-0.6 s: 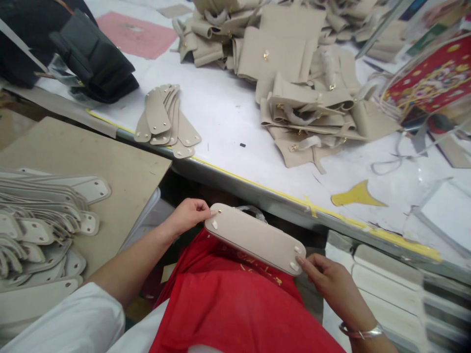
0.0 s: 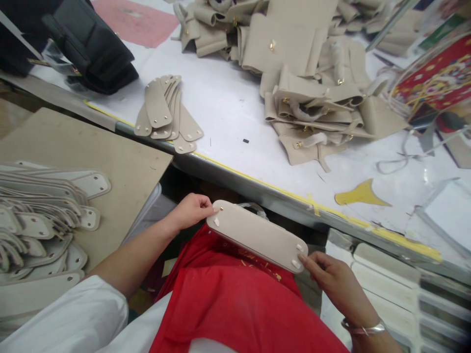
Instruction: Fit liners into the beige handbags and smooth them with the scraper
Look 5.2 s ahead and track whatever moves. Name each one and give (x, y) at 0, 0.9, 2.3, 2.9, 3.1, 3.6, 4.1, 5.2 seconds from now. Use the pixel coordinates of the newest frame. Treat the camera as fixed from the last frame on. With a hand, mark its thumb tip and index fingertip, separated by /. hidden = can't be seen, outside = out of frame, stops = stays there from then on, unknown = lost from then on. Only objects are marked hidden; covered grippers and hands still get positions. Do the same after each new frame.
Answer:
left hand: (220, 210)/(209, 215) (223, 214)/(210, 220) (220, 214)/(206, 219) (218, 211)/(208, 218) (218, 211)/(208, 218) (214, 214)/(206, 216) (214, 213)/(206, 217) (209, 206)/(210, 188)
right hand: (300, 255)/(311, 274) (250, 255)/(263, 218) (226, 236)/(238, 209) (216, 231)/(227, 201) (216, 229)/(226, 203) (215, 230)/(226, 204) (212, 233)/(224, 199) (268, 259)/(279, 221)

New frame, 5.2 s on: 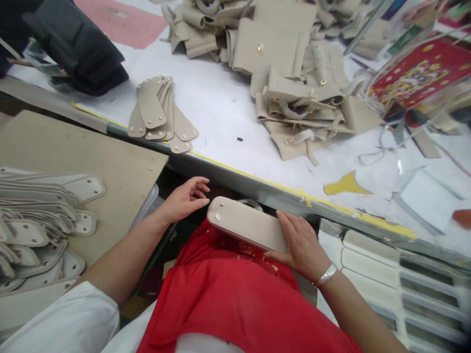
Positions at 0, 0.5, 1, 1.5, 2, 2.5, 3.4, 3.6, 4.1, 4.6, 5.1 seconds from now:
beige handbag with studded base: (252, 226) (251, 223) (257, 228) (265, 227) (258, 229) (258, 226) (257, 222) (255, 222) stops
left hand: (210, 201)/(209, 185) (222, 211)/(207, 215) unknown
right hand: (267, 248)/(275, 212) (310, 237)/(306, 221) (310, 246)/(303, 233) (286, 261)/(290, 222) (280, 255)/(283, 223) (273, 252)/(279, 219) (263, 247)/(269, 215) (258, 242)/(264, 215) (244, 238)/(249, 209) (212, 224)/(218, 197) (212, 223)/(219, 198)

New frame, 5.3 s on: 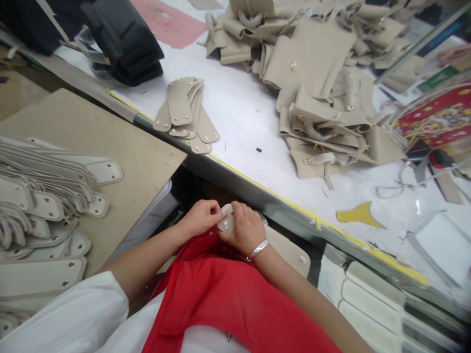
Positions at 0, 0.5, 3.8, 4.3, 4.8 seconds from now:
beige handbag with studded base: (264, 241) (264, 241) (346, 251) (223, 195) (420, 286)
left hand: (226, 214)/(218, 218) (225, 215)/(224, 208) (303, 232)/(319, 179) unknown
right hand: (220, 230)/(231, 205) (234, 241)/(246, 209) unknown

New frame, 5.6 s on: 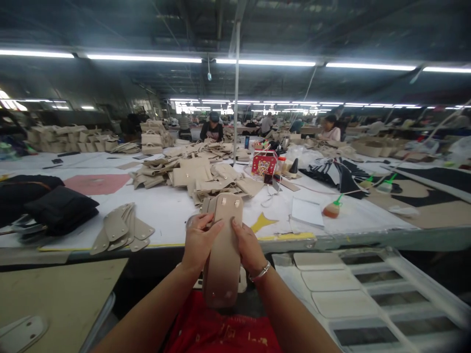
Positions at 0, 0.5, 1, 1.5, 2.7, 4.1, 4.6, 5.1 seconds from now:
beige handbag with studded base: (221, 249) (226, 255) (223, 261) (218, 277) (194, 311) (180, 313) (175, 316) (180, 306)
left hand: (222, 222)/(217, 213) (225, 232)/(224, 220) (219, 239)/(217, 228) (212, 233)/(212, 220) (197, 240)/(201, 250) (195, 259)/(201, 248) (193, 256)/(198, 243) (173, 250)/(194, 240)
right hand: (235, 220)/(224, 221) (234, 229)/(237, 222) (228, 230)/(230, 240) (218, 234)/(233, 234) (213, 257)/(213, 255) (202, 287)/(202, 289) (200, 297)/(197, 297) (199, 255)/(202, 247)

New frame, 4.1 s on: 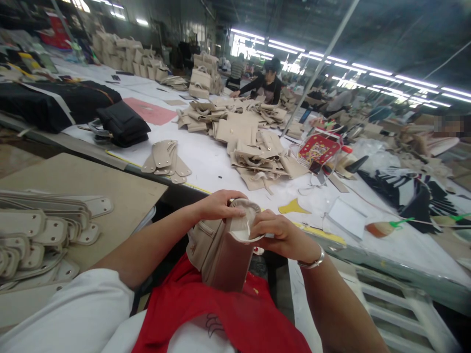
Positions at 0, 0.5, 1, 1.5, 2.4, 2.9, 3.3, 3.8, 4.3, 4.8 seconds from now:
beige handbag with studded base: (224, 250) (221, 251) (224, 245) (225, 244) (234, 246) (234, 246) (237, 248) (241, 250) (239, 247) (235, 243)
left hand: (246, 214)/(250, 206) (242, 210)/(246, 200) (232, 197)/(244, 197) (240, 205)/(244, 199) (241, 208)/(245, 203) (245, 208)/(247, 207) (245, 204)/(245, 206) (248, 204)/(245, 204) (250, 201)/(246, 205) (241, 227)/(228, 226)
right hand: (254, 241)/(250, 242) (254, 248)/(248, 247) (249, 212)/(253, 206) (248, 209)/(253, 202) (252, 208)/(261, 212) (256, 208)/(259, 215) (260, 206)/(260, 220) (251, 223)/(257, 234) (254, 214)/(260, 230) (258, 211)/(257, 225)

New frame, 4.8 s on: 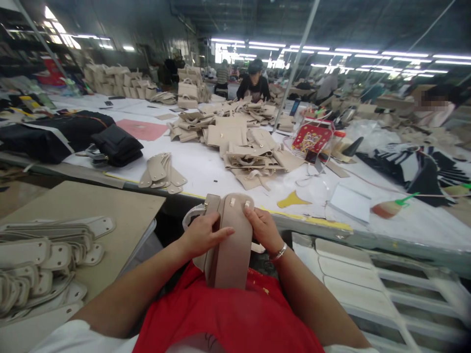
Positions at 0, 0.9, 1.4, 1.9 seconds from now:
beige handbag with studded base: (227, 243) (221, 244) (219, 247) (217, 243)
left hand: (231, 227)/(220, 228) (222, 206)/(217, 219) (217, 207)/(210, 221) (218, 239)/(214, 247)
right hand: (245, 208)/(248, 223) (233, 213)/(236, 226) (230, 234)/(231, 245) (228, 232)/(229, 244)

